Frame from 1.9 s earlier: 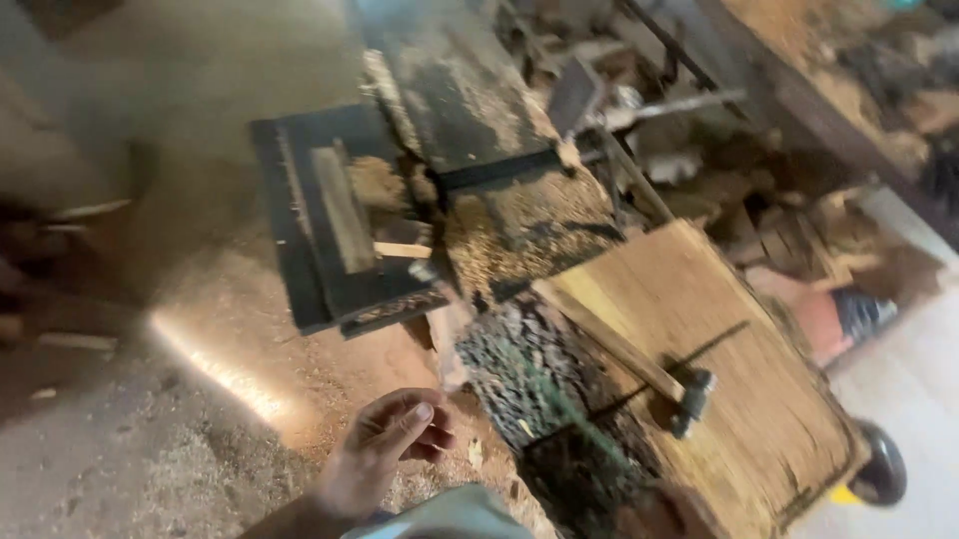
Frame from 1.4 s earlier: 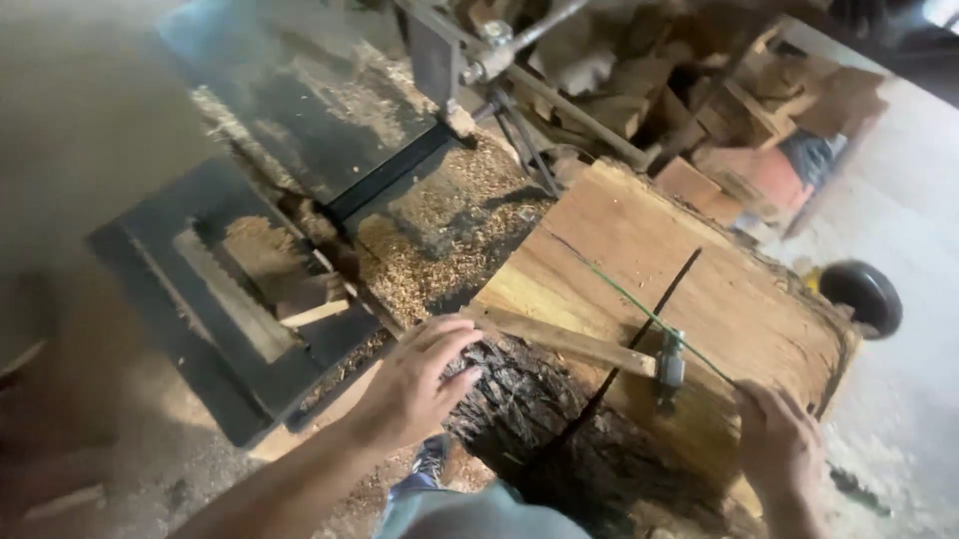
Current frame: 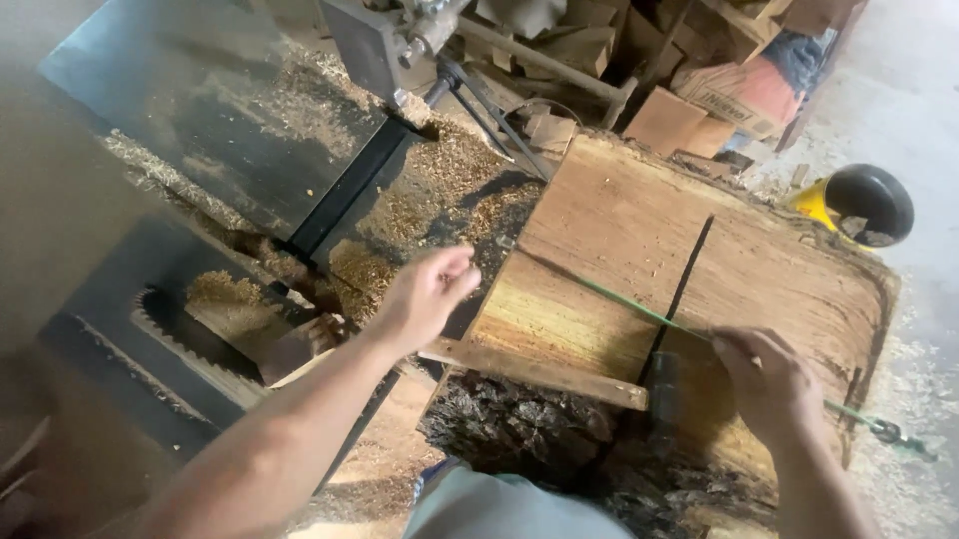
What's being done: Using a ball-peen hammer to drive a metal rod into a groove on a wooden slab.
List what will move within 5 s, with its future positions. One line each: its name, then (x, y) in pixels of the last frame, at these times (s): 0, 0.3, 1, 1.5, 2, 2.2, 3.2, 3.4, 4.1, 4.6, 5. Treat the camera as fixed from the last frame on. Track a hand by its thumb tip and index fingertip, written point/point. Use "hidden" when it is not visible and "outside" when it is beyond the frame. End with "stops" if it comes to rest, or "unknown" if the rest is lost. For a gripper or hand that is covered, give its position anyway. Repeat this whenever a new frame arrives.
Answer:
green metal rod: (697, 332) (690, 324) (664, 310) (662, 310) (657, 311) (653, 308) (663, 318) (664, 318) (674, 331) stops
wooden-handled ball-peen hammer: (554, 377) (554, 377) (554, 377) (554, 377) (554, 377) (554, 377) (554, 377) (554, 377) (537, 382) (486, 324) (502, 337)
left hand: (477, 272)/(474, 250) (504, 234)/(507, 246) (503, 233)/(501, 250) (505, 233)/(500, 254) (499, 237)/(494, 258) (500, 237)/(491, 262) (505, 246)/(494, 270) (509, 247)/(500, 264) (487, 389)/(483, 355) (444, 394)/(431, 402) (454, 395)/(446, 394)
right hand: (721, 344)/(718, 331) (706, 337)/(701, 332) (699, 337)/(699, 328) (690, 334)/(696, 325) (674, 326)/(674, 319) (666, 324)/(665, 316) (677, 334)/(679, 325) (678, 331)/(678, 323) (681, 335)/(682, 328) stops

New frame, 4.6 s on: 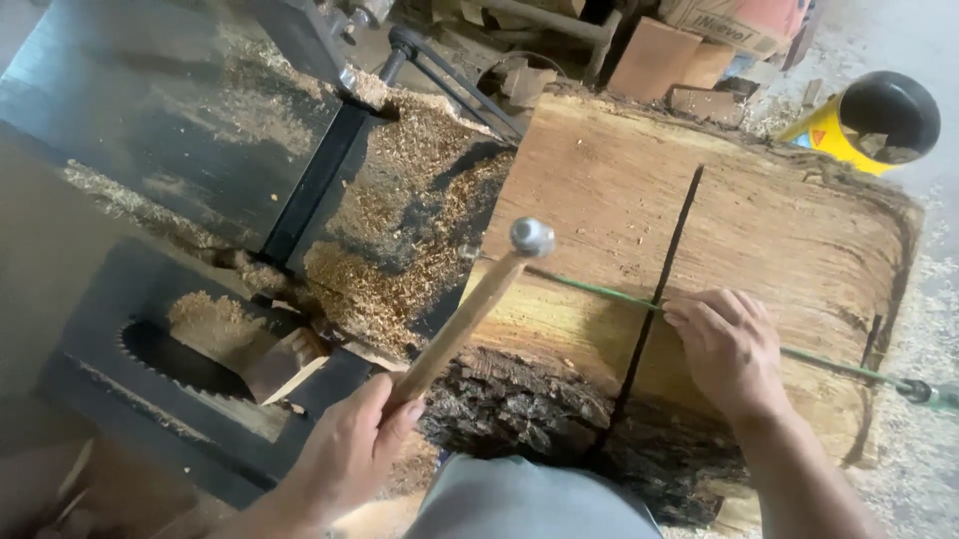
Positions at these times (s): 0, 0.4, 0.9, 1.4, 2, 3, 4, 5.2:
green metal rod: (664, 310) (664, 310) (667, 312) (663, 308) (669, 300) (666, 303) (664, 303) (638, 292)
wooden-handled ball-peen hammer: (462, 323) (480, 336) (471, 330) (469, 325) (472, 314) (494, 331) (505, 332) (495, 324)
left hand: (414, 412)/(403, 422) (425, 413)/(418, 411) (421, 407)/(408, 415) (424, 398)/(407, 414) (428, 389)/(411, 405) (441, 397)/(435, 389) (446, 411)/(442, 406) (442, 401)/(431, 409)
right hand: (672, 316)/(673, 307) (671, 315)/(672, 309) (673, 316)/(673, 314) (671, 313)/(666, 300) (682, 305)/(675, 295) (673, 315)/(674, 298) (670, 307)/(672, 298) (641, 300)/(637, 288)

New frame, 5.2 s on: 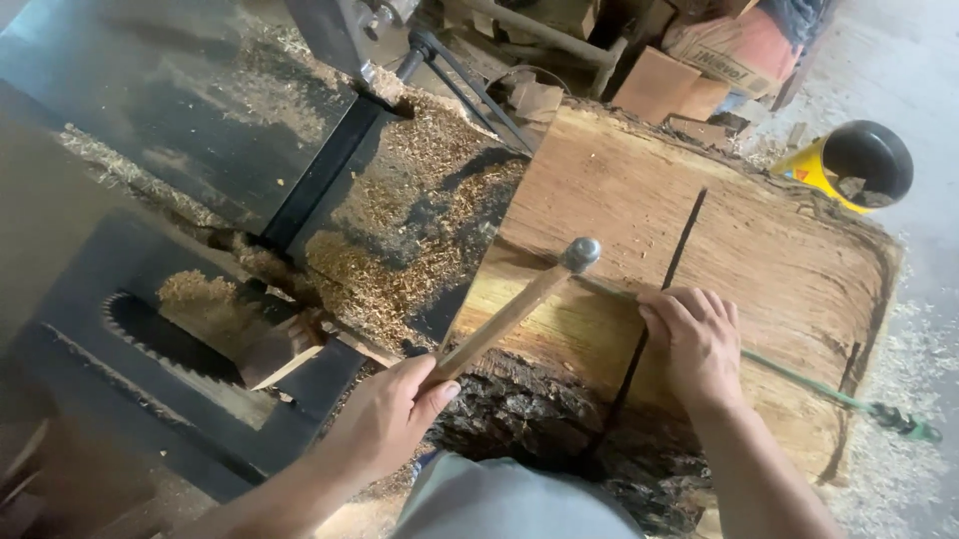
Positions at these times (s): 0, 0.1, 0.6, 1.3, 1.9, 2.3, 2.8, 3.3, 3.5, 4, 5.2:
green metal rod: (643, 301) (640, 299) (636, 294) (685, 314) (676, 327) (678, 334) (677, 334) (679, 338) (679, 338) (688, 337) (690, 340)
wooden-handled ball-peen hammer: (502, 322) (493, 321) (424, 295) (436, 284) (436, 302) (437, 315) (434, 319) (436, 320) (440, 321) (449, 326) (470, 330)
left hand: (450, 392)/(436, 399) (443, 388)/(436, 392) (386, 374)/(385, 370) (392, 362)/(385, 367) (379, 383)/(379, 350) (381, 396)/(384, 388) (385, 399)/(384, 390) (390, 400)/(385, 388) (387, 400)/(385, 382) (394, 402)/(397, 389) (414, 404)/(414, 380)
right hand: (645, 309)/(642, 298) (647, 309)/(641, 300) (636, 304)/(639, 292) (595, 272)/(591, 264) (586, 292)/(581, 287) (585, 304)/(582, 300) (586, 295)/(584, 290) (588, 296)/(584, 291) (588, 297)/(584, 290) (596, 295)/(596, 292) (600, 299)/(596, 294)

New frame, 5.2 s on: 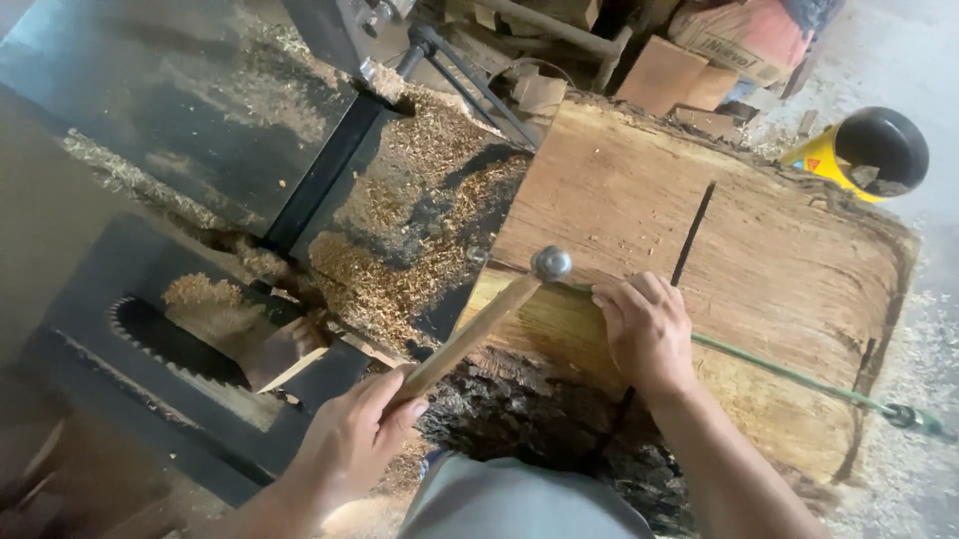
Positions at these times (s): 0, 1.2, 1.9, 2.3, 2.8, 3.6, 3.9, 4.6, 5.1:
green metal rod: (697, 338) (737, 351) (671, 315) (672, 315) (677, 317) (682, 321) (687, 320) stops
wooden-handled ball-peen hammer: (472, 331) (480, 327) (442, 308) (446, 304) (458, 308) (492, 325) (506, 323) (495, 333) (508, 339)
left hand: (416, 406)/(415, 382) (417, 410)/(417, 378) (388, 398)/(383, 402) (385, 391)/(374, 353) (402, 388)/(399, 363) (433, 401)/(432, 376) (447, 394)/(441, 378) (430, 407)/(429, 388) (443, 414)/(444, 397)
right hand: (604, 297)/(600, 291) (643, 314)/(643, 306) (609, 350)/(648, 290) (604, 351)/(649, 287) (604, 349)/(649, 287) (605, 350)/(650, 286) (606, 349)/(653, 286) (600, 371)/(650, 302) (603, 372)/(650, 303)

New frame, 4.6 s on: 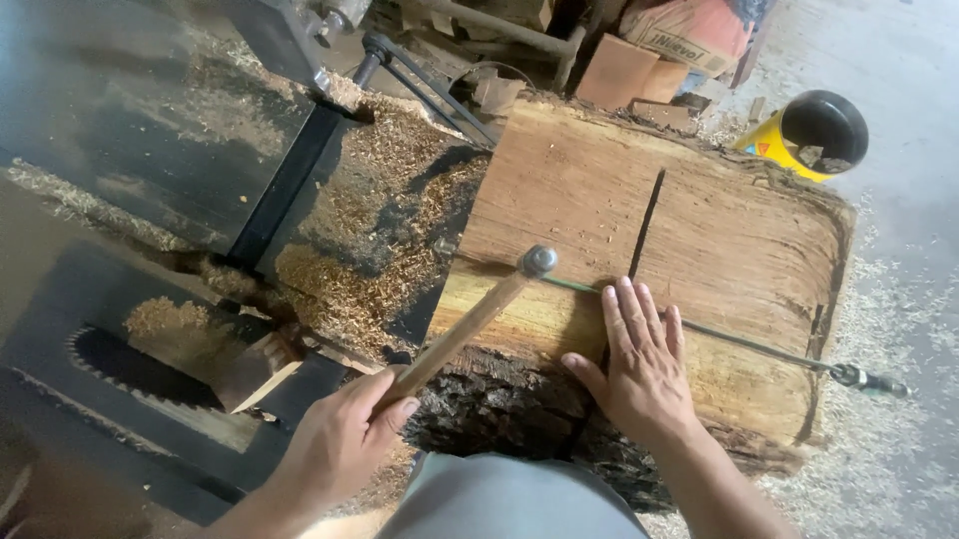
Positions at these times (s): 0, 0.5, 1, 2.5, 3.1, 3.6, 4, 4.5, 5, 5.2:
wooden-handled ball-peen hammer: (465, 329) (478, 334) (479, 340) (550, 342) (535, 349) (580, 362) (548, 347) (512, 351) (568, 387) (615, 399)
left hand: (405, 407)/(404, 389) (418, 413)/(419, 396) (424, 410)/(417, 402) (488, 403)/(475, 363) (474, 414)/(461, 406) (524, 415)/(515, 375) (489, 412)/(487, 403) (458, 420)/(451, 386) (529, 477)/(520, 463) (578, 493)/(569, 474)
right hand: (569, 357)/(610, 287) (572, 358)/(611, 287) (714, 367)/(737, 322) (682, 374)/(720, 316) (684, 371)/(713, 325) (688, 371)/(719, 325) (701, 374)/(732, 327) (882, 399)/(925, 379) (889, 379)/(881, 378) (886, 391)/(878, 373)

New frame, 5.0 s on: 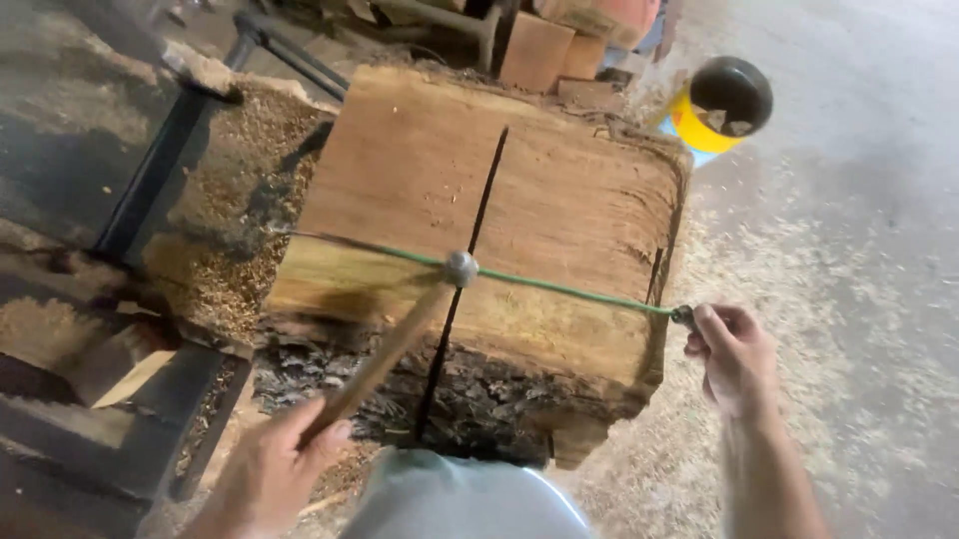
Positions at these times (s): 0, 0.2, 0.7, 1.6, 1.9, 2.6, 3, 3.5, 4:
green metal rod: (487, 273) (485, 271) (493, 272) (499, 278) (499, 278) (508, 281) (504, 273) (500, 274) (501, 284)
wooden-handled ball-peen hammer: (393, 347) (440, 355) (456, 358) (468, 367) (487, 361) (500, 359) (481, 355) (472, 363) (483, 363)
left hand: (338, 437)/(340, 426) (386, 447)/(388, 431) (415, 449)/(397, 415) (421, 469)/(421, 455) (449, 465)/(443, 430) (461, 447)/(444, 416) (444, 451)/(444, 441) (436, 462)/(432, 441) (442, 461)/(440, 444)
right hand: (700, 313)/(701, 313) (701, 325)/(699, 310) (685, 318)/(679, 308) (687, 333)/(680, 324) (687, 333)/(680, 326) (693, 336)/(683, 325) (692, 333)/(684, 329) (690, 337)/(687, 334) (685, 344)/(682, 333)

